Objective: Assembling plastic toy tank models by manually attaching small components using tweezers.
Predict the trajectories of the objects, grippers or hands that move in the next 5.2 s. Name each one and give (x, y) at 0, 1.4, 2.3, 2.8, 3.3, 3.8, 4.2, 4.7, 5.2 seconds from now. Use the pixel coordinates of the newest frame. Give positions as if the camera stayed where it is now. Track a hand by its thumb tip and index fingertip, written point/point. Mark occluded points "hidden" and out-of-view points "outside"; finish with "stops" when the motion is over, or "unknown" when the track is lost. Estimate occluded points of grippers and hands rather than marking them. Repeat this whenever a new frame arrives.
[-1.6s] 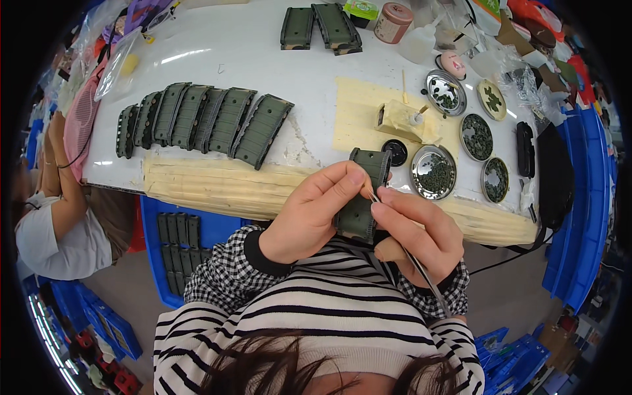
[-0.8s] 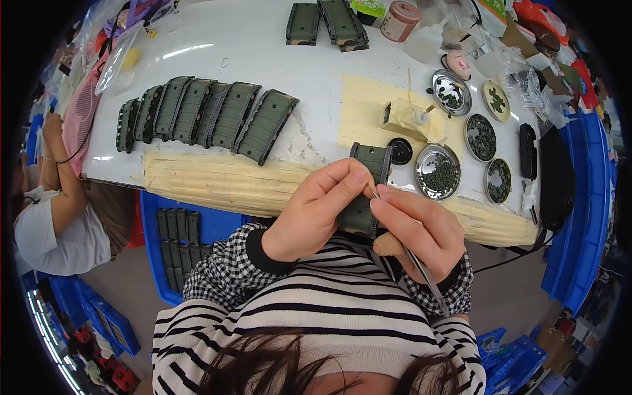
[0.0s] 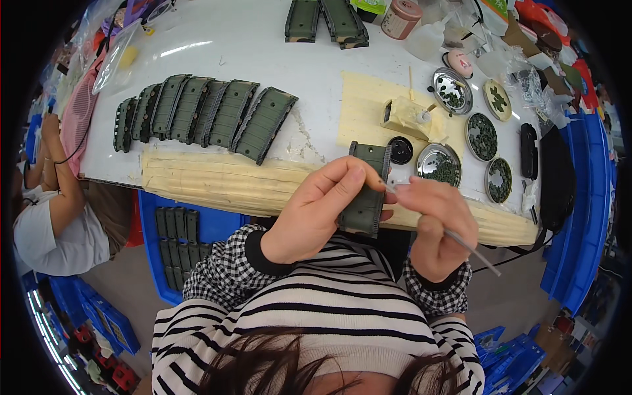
green camouflage toy tank hull: (364, 190) (331, 171) (330, 169) (332, 171) (334, 172) (335, 174) (335, 176) (336, 170) (338, 170)
metal tweezers: (452, 234) (444, 229) (439, 223) (432, 238) (435, 244) (432, 251) (433, 253) (445, 249) (478, 176)
left hand: (357, 171)/(374, 167) (328, 154)/(337, 136) stops
right hand: (406, 210)/(406, 189) (416, 215)/(399, 198) (402, 206)/(391, 192) (387, 222)/(387, 201) (388, 235)/(390, 207) (386, 241)/(385, 216) (385, 246)/(385, 217) (412, 233)/(406, 211) (461, 159)/(455, 155)

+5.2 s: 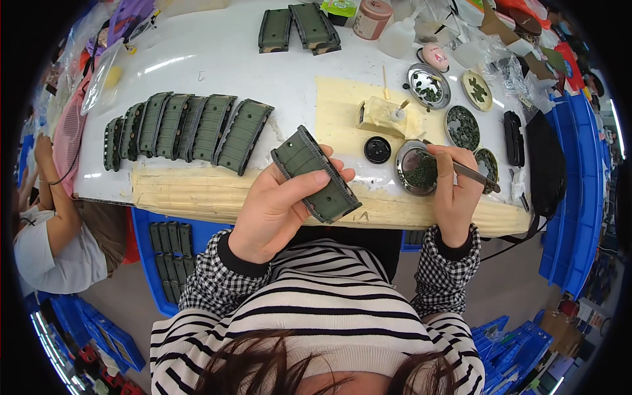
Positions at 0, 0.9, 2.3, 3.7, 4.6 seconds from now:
green camouflage toy tank hull: (316, 175) (360, 204) (338, 175) (319, 154) (320, 157)
metal tweezers: (460, 168) (424, 235) (448, 179) (419, 223) (410, 248)
tiny green plastic part: hidden (365, 187) hidden (345, 185) (345, 197)
left hand: (321, 173)/(323, 142) (341, 165)/(359, 189) (316, 162)/(321, 113) (296, 146)/(295, 114) (296, 151)/(296, 107)
right hand: (441, 153)/(435, 149) (370, 224)/(375, 192) (420, 160)/(405, 156) (380, 207)/(367, 194) (374, 237)/(361, 208)

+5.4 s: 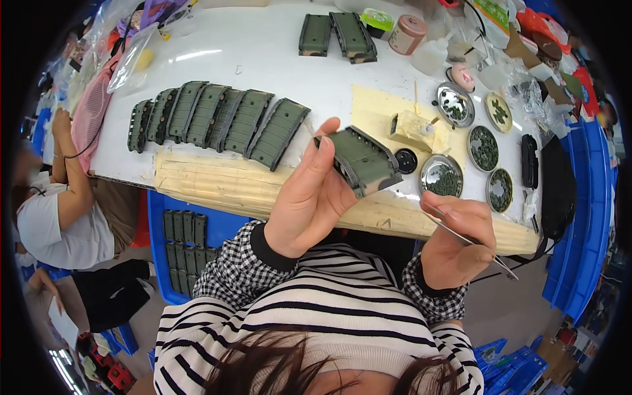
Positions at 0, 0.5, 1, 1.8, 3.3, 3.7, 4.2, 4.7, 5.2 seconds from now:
green camouflage toy tank hull: (361, 160) (364, 140) (373, 147) (373, 157) (371, 147) (372, 148) (389, 168) (379, 222) (372, 187)
metal tweezers: (469, 242) (465, 235) (457, 223) (428, 258) (462, 223) (437, 213) (435, 198) (492, 211) (491, 153)
left hand: (319, 140)/(342, 120) (321, 118)/(363, 137) (330, 128)/(368, 140) (335, 132)/(368, 135) (329, 126)/(371, 137) (330, 129)/(372, 139) (335, 150)/(366, 145) (366, 229)/(387, 198) (369, 201)/(372, 170)
right hand: (485, 264)/(438, 214) (468, 243)/(437, 198) (423, 209)/(439, 186) (387, 241)/(400, 213) (435, 233)/(431, 195) (393, 200)/(415, 191) (364, 190)/(427, 181) (476, 189)/(477, 171) (481, 148)/(488, 146)

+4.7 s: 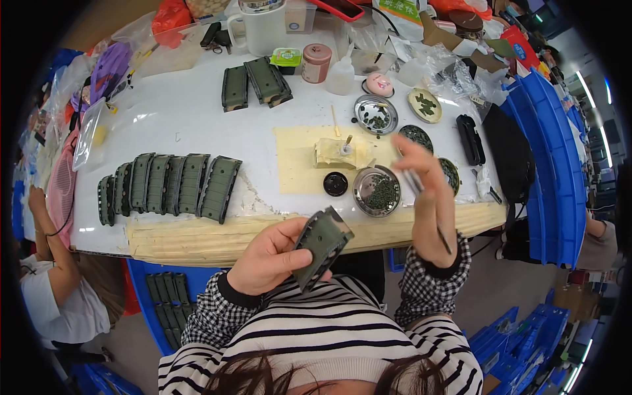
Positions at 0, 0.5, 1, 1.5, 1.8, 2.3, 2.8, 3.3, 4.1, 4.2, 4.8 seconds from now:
green camouflage toy tank hull: (321, 247) (308, 217) (307, 216) (305, 214) (303, 220) (302, 224) (303, 221) (309, 221) (299, 224) stops
metal tweezers: (427, 205) (427, 147) (424, 144) (440, 163) (390, 232) (376, 238) (368, 239) (356, 243) (460, 183) (460, 181) (455, 181)
left hand: (309, 256)/(325, 223) (309, 230)/(306, 202) unknown
right hand: (403, 191)/(401, 174) (416, 146)/(422, 141) (422, 140)/(425, 135) (420, 156)/(421, 147) (344, 219)/(342, 208) (324, 227)/(322, 213) (337, 208)/(337, 198) (345, 207)/(338, 189) (445, 176)/(447, 169) (450, 177)/(451, 168) (453, 180)/(451, 170)

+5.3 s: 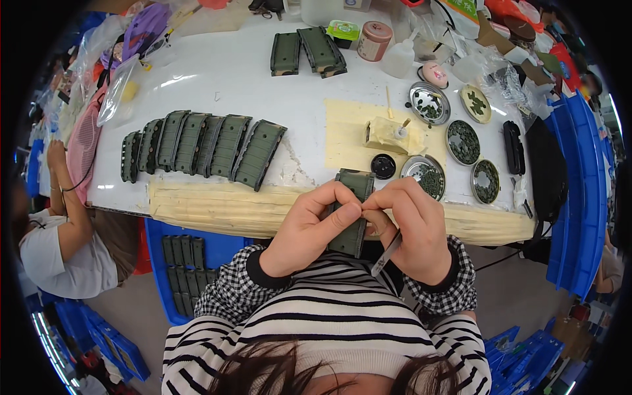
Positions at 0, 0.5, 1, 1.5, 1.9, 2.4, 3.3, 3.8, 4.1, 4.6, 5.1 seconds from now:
green camouflage toy tank hull: (351, 212) (350, 209) (346, 210) (347, 209) (349, 208) (338, 206) (341, 219) (343, 200) (345, 194) (342, 201) (341, 199)
metal tweezers: (391, 248) (400, 252) (392, 244) (385, 246) (381, 254) (427, 151) (453, 199) (437, 163) (455, 196) (452, 182) (450, 170)
thin glue applicator needle: (405, 123) (405, 123) (405, 123) (405, 123) (405, 123) (406, 120) (398, 169) (413, 126) (416, 147) (415, 137) (413, 129)
left hand: (354, 209)/(359, 214) (354, 207)/(362, 203) (354, 218)/(330, 142) (354, 218)/(332, 145) (353, 216)/(340, 148) (335, 183)/(354, 161) (333, 185)/(368, 175) (319, 167)/(354, 153) (348, 196)/(345, 150) (361, 209)/(349, 152) (358, 207)/(344, 151)
right hand: (376, 215)/(373, 202) (372, 211)/(377, 202) (375, 197)/(376, 179) (370, 198)/(371, 180) (368, 209)/(367, 185) (415, 132)/(414, 117) (414, 164)/(403, 156) (418, 129)/(421, 123) (420, 146)/(424, 138) unknown

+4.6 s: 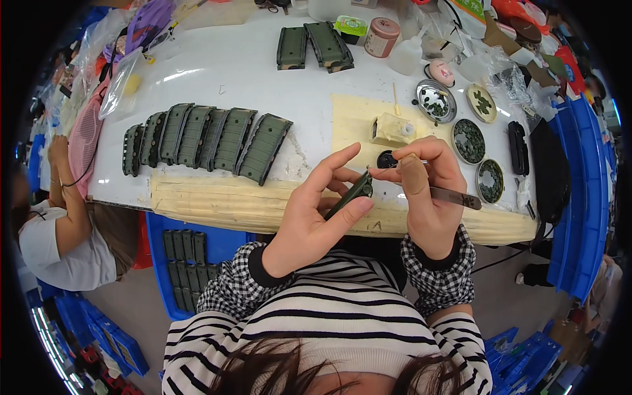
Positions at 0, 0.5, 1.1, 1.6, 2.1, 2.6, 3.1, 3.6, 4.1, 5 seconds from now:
green camouflage toy tank hull: (350, 197) (348, 194) (343, 200) (341, 213) (342, 215) (342, 217) (342, 193) (352, 196) (350, 199) (347, 198)
metal tweezers: (460, 181) (458, 169) (460, 219) (437, 230) (436, 230) (432, 237) (460, 198) (420, 201) (418, 203) (413, 203)
thin glue applicator needle: (424, 135) (423, 126) (409, 121) stops
left hand: (368, 206)/(357, 148) (365, 204)/(352, 147) (315, 159)/(363, 158) (321, 164)/(370, 169) (321, 167)/(372, 171) (326, 168)/(371, 175) (345, 202)/(355, 155) (346, 205)/(364, 160) (323, 187)/(364, 163) (322, 181)/(359, 159)

